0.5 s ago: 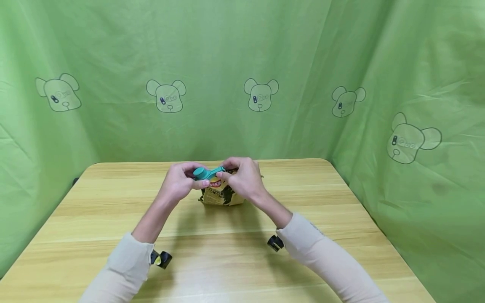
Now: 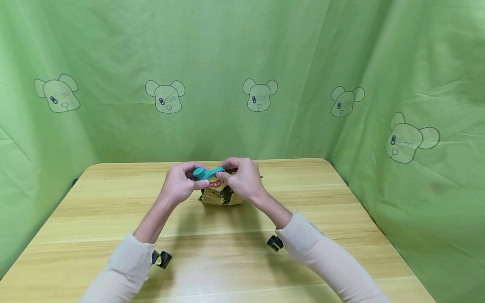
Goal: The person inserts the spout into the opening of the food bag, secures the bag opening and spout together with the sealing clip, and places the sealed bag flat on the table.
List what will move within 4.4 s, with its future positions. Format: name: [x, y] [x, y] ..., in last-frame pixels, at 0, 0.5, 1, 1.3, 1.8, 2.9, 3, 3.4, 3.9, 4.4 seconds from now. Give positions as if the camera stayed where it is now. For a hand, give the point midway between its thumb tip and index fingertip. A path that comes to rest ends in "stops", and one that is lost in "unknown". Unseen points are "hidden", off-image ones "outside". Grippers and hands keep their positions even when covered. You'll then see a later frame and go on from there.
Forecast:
yellow and black snack bag: [224, 189] [224, 189] [225, 188] [226, 187] [226, 187] [227, 184] [228, 186] [231, 194] [231, 201] [230, 202]
teal sealing clip with spout: [206, 173] [207, 173] [206, 175] [206, 176] [205, 176] [204, 160] [205, 160] [208, 164] [208, 175] [210, 180]
left hand: [221, 177] [222, 176] [222, 178] [218, 182] [216, 185] [216, 183] [216, 183] [220, 191] [221, 197] [221, 198]
right hand: [229, 171] [230, 170] [246, 171] [255, 173] [263, 178] [262, 180] [262, 181] [263, 185] [263, 189] [262, 194]

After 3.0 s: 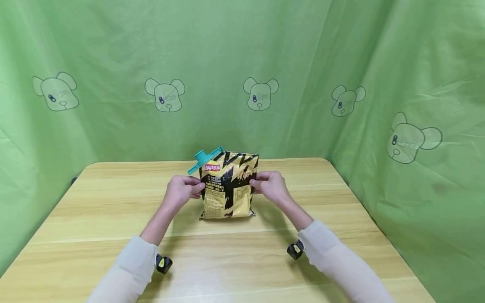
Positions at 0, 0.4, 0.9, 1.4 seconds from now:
yellow and black snack bag: [228, 186] [231, 194] [231, 201] [230, 202]
teal sealing clip with spout: [205, 159] [208, 164] [208, 175] [210, 179]
left hand: [216, 183] [220, 191] [221, 197] [221, 198]
right hand: [262, 181] [264, 185] [263, 189] [263, 194]

